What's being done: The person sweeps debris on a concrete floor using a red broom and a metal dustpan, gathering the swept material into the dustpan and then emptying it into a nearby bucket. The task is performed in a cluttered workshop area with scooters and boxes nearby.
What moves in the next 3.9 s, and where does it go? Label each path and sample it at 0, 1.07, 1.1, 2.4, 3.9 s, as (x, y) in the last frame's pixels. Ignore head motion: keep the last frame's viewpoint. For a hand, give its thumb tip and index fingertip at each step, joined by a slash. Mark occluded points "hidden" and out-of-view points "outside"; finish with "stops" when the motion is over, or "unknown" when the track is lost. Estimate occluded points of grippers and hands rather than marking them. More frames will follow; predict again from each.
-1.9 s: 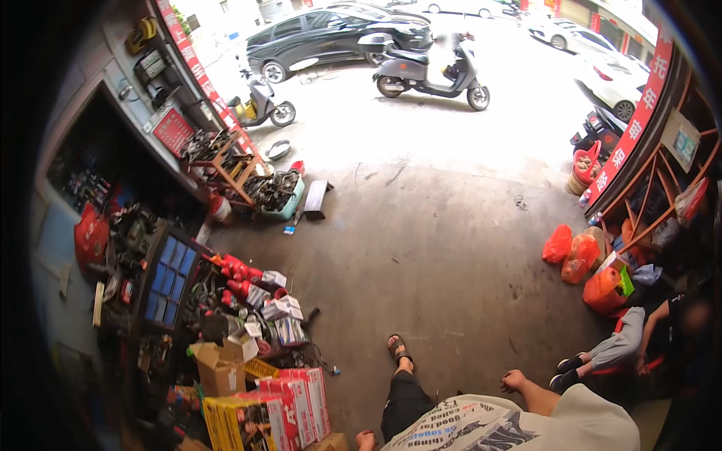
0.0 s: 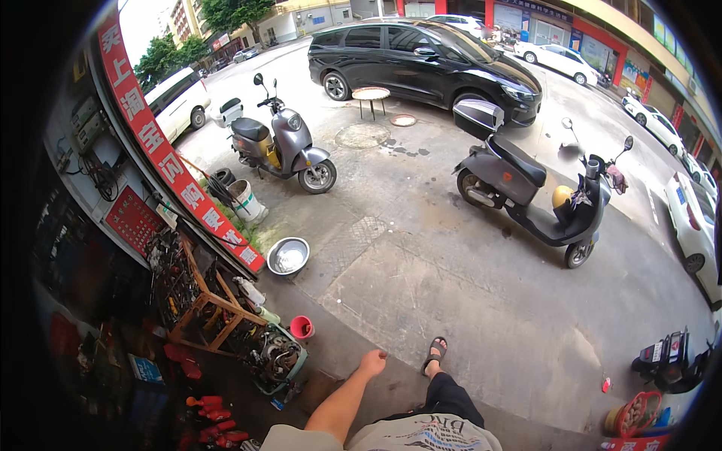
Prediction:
red broom with orange handle: (203, 174) (203, 174) (203, 174) (203, 174) (197, 134)
left hand: (382, 359)/(385, 354) (296, 228)/(297, 229) (292, 221)/(293, 221) (210, 167)/(206, 168) (207, 173)/(202, 177)

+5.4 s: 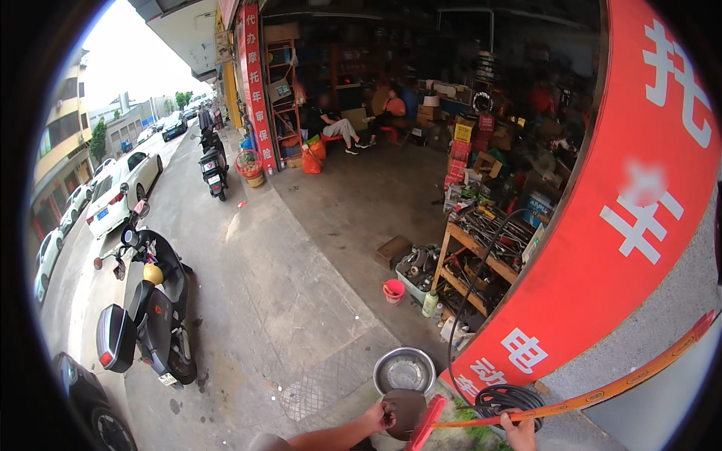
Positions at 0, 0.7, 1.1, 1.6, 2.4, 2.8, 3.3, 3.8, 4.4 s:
red broom with orange handle: (530, 414) (393, 291) (358, 222) (341, 196) (355, 149) (364, 147) (385, 137) (383, 141) (355, 142)
metal dustpan with long handle: (403, 413) (290, 337) (269, 318) (263, 267) (288, 203) (301, 185) (313, 166) (323, 156) (333, 152)
left hand: (389, 403)/(392, 409) (284, 337)/(285, 338) (258, 308)/(258, 309) (241, 250)/(253, 249) (271, 191)/(275, 192) (289, 170)/(289, 174) (304, 153)/(301, 153) (313, 140)/(312, 140) (321, 140)/(320, 140)
right hand: (508, 417)/(508, 418) (392, 285)/(384, 293) (356, 212)/(351, 215) (345, 212)/(346, 214) (354, 168)/(355, 169) (357, 167)/(358, 168) (383, 144)/(380, 147) (382, 153)/(379, 153) (338, 155)/(337, 157)

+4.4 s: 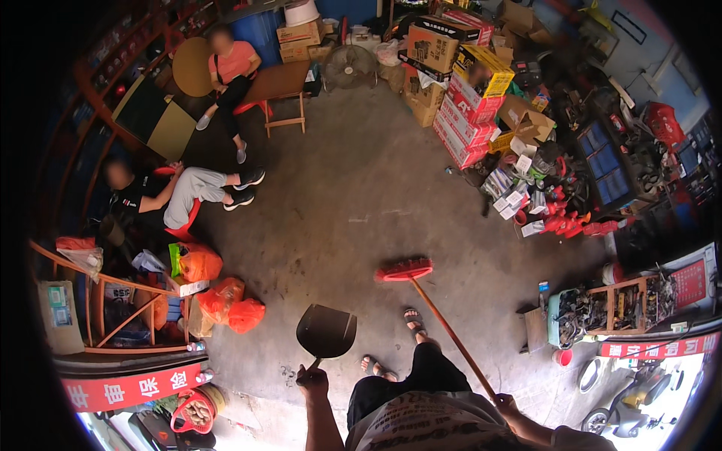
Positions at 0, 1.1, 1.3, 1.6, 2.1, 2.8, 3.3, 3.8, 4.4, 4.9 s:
red broom with orange handle: (448, 328) (463, 317) (466, 330) (440, 282) (333, 230) (452, 311) (307, 278) (367, 316) (378, 351) (423, 356)
metal dustpan with long handle: (326, 331) (349, 338) (349, 326) (335, 330) (326, 368) (327, 363) (312, 389) (315, 413) (321, 423) (346, 438)
left hand: (312, 369)/(311, 373) (320, 368)/(321, 373) (331, 361)/(326, 363) (327, 372)/(322, 372) (337, 408)/(334, 406) (329, 399)/(323, 400) (319, 430)/(321, 429) (319, 438)/(324, 439) (322, 446)/(325, 444) outside
right hand: (493, 396)/(492, 400) (498, 383)/(496, 384) (512, 401)/(510, 403) (492, 338)/(494, 341) (375, 248)/(379, 255) (541, 350)/(542, 349) (349, 290)/(358, 298) (451, 329)/(455, 328) (473, 365)/(477, 362) (499, 350)/(499, 345)

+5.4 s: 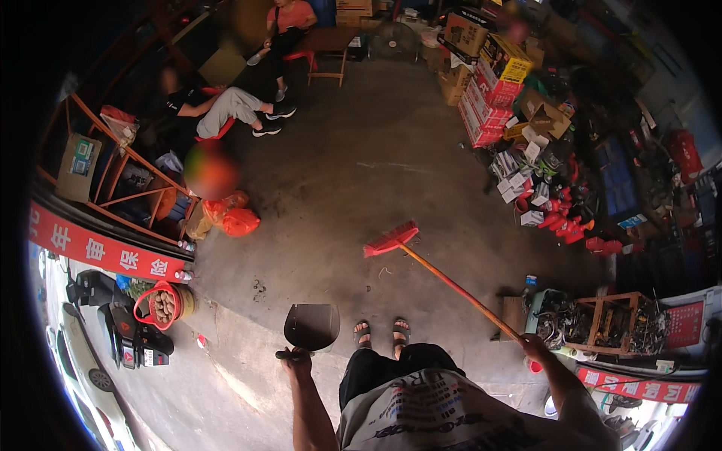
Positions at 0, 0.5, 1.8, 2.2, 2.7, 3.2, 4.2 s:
red broom with orange handle: (451, 283) (425, 254) (452, 300) (436, 307) (383, 331) (392, 304) (381, 301)
metal dustpan with long handle: (311, 327) (337, 298) (339, 297) (341, 297) (339, 297) (336, 298) (325, 305)
left hand: (285, 347)/(290, 349) (310, 321)/(316, 320) (317, 315)/(318, 320) (324, 321)/(323, 323) (330, 320)/(329, 322) (316, 328)/(316, 331) (307, 342)/(307, 345)
right hand: (520, 340)/(521, 340) (447, 304)/(448, 311) (456, 347)/(454, 348) (443, 353)/(441, 354) (422, 399)/(421, 396) (436, 374)/(433, 373) (425, 369)/(422, 366)

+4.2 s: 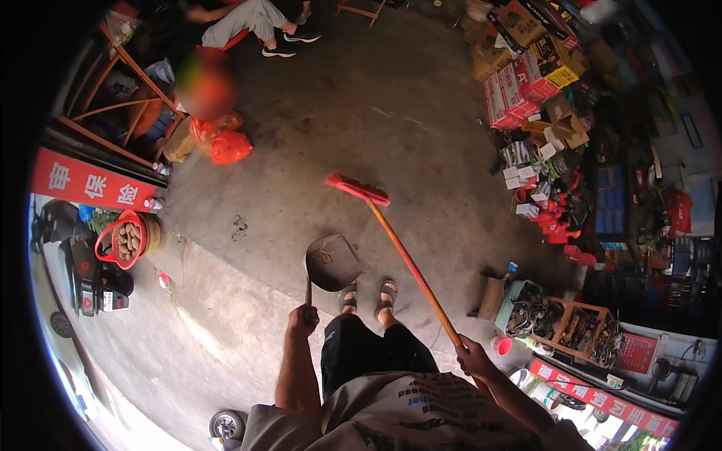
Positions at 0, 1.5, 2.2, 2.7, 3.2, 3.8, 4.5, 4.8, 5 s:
red broom with orange handle: (414, 271) (354, 308) (393, 255) (425, 305) (491, 363) (500, 326) (456, 388) (471, 384) (477, 371)
metal dustpan with long handle: (333, 263) (296, 293) (305, 289) (313, 317) (361, 338) (404, 344) (405, 347) (404, 351) (400, 350)
left hand: (307, 304)/(308, 308) (295, 336)/(297, 336) (290, 343)/(292, 345) (297, 371)/(301, 373) (328, 382)/(329, 383) (358, 381)/(360, 385) (367, 372)/(369, 375) (364, 373)/(365, 376) (362, 373)/(362, 377)
right hand: (456, 348)/(452, 345) (428, 351)/(423, 349) (429, 300)/(428, 295) (465, 343)/(465, 332) (513, 403)/(513, 399) (489, 368)/(488, 365) (447, 446)/(446, 445) (453, 425)/(450, 425) (456, 417)/(453, 417)

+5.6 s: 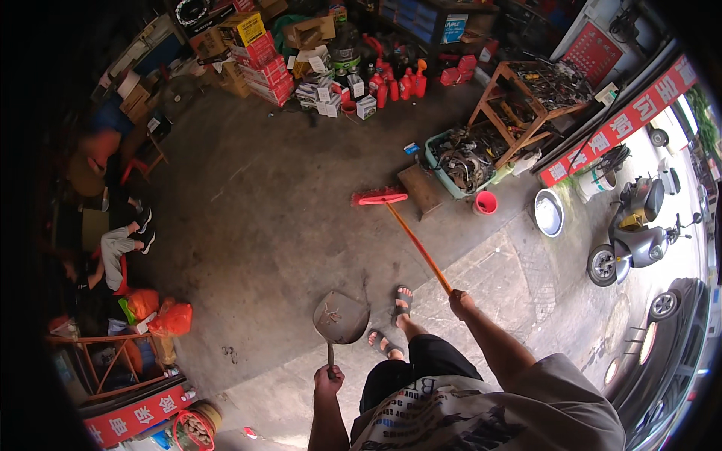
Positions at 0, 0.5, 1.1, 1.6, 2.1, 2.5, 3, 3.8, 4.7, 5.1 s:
red broom with orange handle: (421, 248) (431, 300) (417, 312) (422, 306) (424, 326) (400, 327) (383, 334) (313, 321) (195, 387) (195, 385)
metal dustpan with long handle: (341, 318) (349, 306) (345, 309) (345, 308) (344, 308) (342, 313) (327, 352) (311, 372) (242, 417) (242, 423)
left hand: (328, 363)/(331, 366) (340, 351)/(342, 353) (348, 345)/(351, 347) (347, 347)/(348, 348) (346, 348)/(349, 350) (337, 364)/(341, 367) (347, 394)/(349, 397) (339, 403)/(340, 402) (279, 432)/(277, 433) (274, 436)/(272, 436)
right hand: (452, 295)/(450, 302) (488, 356)/(485, 361) (464, 353)/(465, 357) (491, 367)/(486, 364) (482, 377)/(477, 377) (468, 372)/(463, 370) (452, 363)/(452, 365) (403, 331)/(401, 331) (207, 378)/(209, 376) (197, 367)/(198, 364)

